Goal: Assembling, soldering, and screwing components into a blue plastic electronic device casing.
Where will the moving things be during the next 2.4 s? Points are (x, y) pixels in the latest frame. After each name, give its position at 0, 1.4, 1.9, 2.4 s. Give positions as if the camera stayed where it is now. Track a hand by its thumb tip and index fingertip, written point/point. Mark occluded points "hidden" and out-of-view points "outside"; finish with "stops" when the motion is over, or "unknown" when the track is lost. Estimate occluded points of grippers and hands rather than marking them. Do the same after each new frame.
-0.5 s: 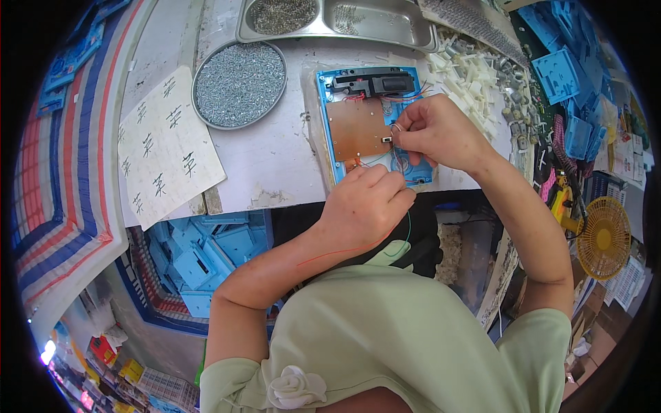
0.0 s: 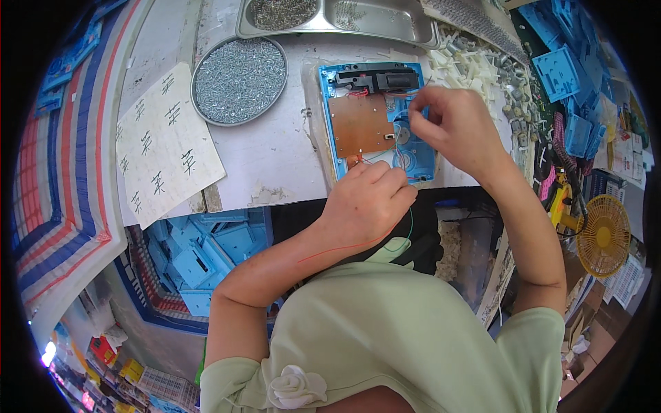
bundle of thin colored wires: (398, 158) (350, 188) (352, 173) (360, 177)
left hand: (401, 202)/(407, 196) (340, 236)/(337, 232) (340, 203)/(341, 191) (343, 210)/(346, 197)
right hand: (409, 121)/(418, 118) (353, 208)/(350, 187) (454, 129)/(463, 115) unknown

